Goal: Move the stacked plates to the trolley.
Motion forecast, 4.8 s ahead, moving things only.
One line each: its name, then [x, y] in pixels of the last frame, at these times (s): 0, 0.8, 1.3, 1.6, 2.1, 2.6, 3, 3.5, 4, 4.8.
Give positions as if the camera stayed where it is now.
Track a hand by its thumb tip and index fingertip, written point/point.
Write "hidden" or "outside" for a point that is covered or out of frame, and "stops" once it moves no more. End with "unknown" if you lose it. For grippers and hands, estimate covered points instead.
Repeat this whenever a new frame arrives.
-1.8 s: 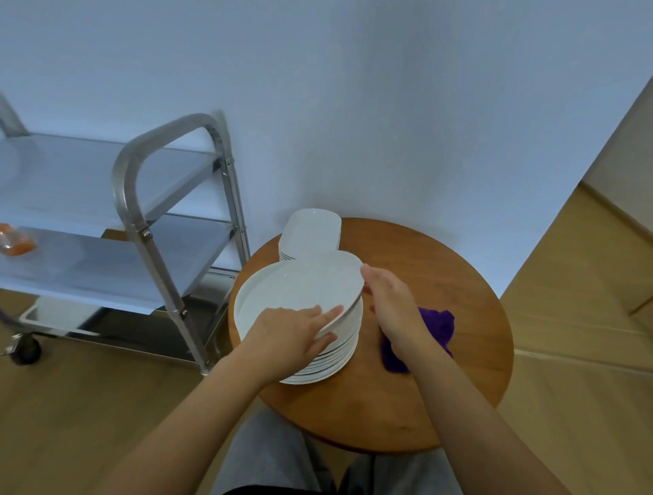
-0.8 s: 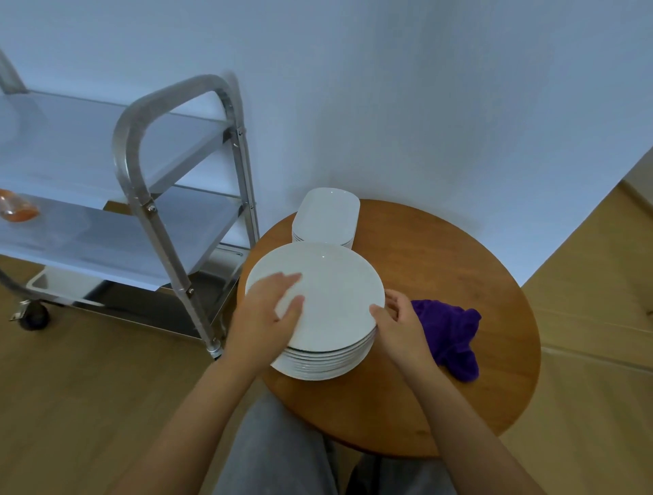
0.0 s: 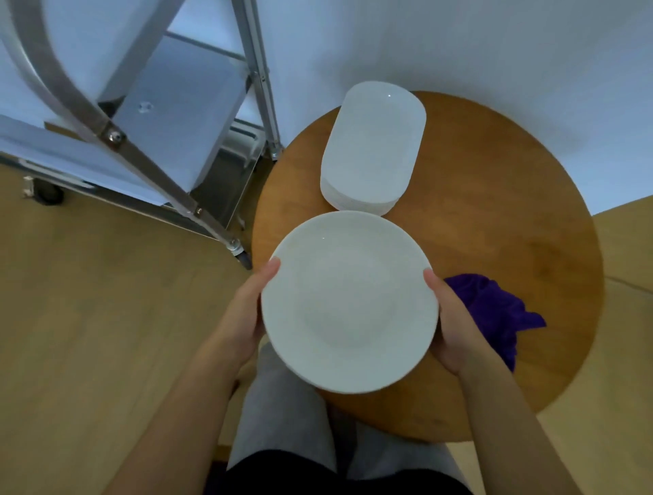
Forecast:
round white plate: [350, 301] [352, 299] [265, 196] outside outside outside outside outside outside outside
stack of round white plates: [350, 304] [350, 303] [283, 220] [34, 38] outside outside outside outside outside outside
left hand: [277, 262]/[304, 262] [288, 276]/[301, 264] [144, 145]/[186, 157] outside outside outside outside outside outside outside
right hand: [420, 270]/[393, 274] [422, 270]/[394, 271] [414, 138]/[368, 142] outside outside outside outside outside outside [217, 51]/[268, 51]

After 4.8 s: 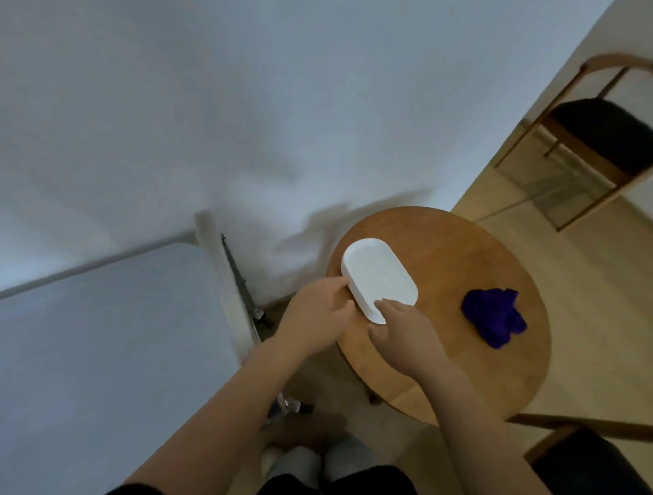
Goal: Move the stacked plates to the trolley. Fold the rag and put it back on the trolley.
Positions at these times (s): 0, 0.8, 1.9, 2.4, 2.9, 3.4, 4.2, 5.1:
stack of rectangular white plates: [379, 279] [377, 278] [398, 290] [353, 240] [32, 370] [34, 403] [69, 398] [69, 398]
left hand: [351, 295]/[348, 271] [350, 254]/[342, 257] [349, 281]/[355, 288] [266, 239]/[279, 244] outside outside [52, 350]/[22, 338] [496, 316]/[485, 309]
right hand: [365, 320]/[369, 299] [399, 301]/[402, 304] [428, 268]/[421, 274] [394, 203]/[383, 206] [158, 282]/[152, 293] [136, 342]/[136, 345] [142, 327]/[160, 307] [500, 334]/[494, 332]

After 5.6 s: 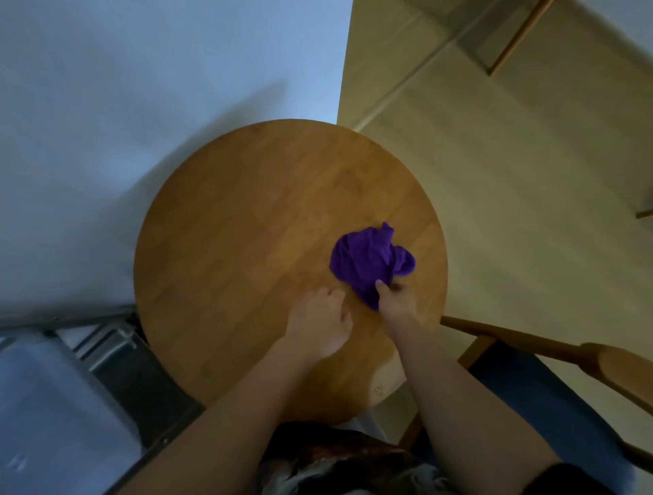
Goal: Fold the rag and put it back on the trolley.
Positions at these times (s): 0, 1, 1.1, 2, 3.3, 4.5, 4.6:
purple rag: [369, 261] outside outside hidden hidden hidden hidden
left hand: [348, 305]/[343, 290] outside unknown
right hand: [377, 281]/[385, 285] outside outside unknown

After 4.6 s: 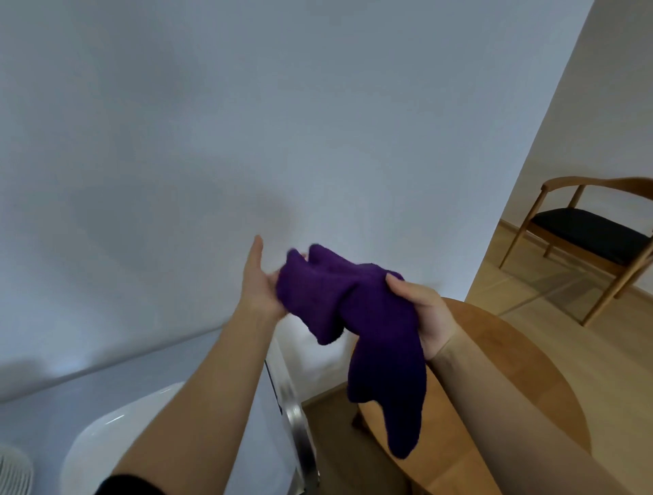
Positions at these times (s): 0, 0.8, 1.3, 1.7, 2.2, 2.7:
purple rag: [367, 316] [333, 347] [294, 330] [295, 331] [260, 345] [288, 372]
left hand: [270, 231]/[314, 259] [293, 302]/[301, 308] [236, 266]/[242, 271] [243, 307]/[249, 292] [246, 266]/[242, 269] [305, 312]/[300, 312]
right hand: [387, 290]/[356, 285] [360, 314]/[353, 311] [328, 291]/[329, 292] [315, 281]/[330, 285] [297, 327]/[301, 327] [316, 379]/[327, 390]

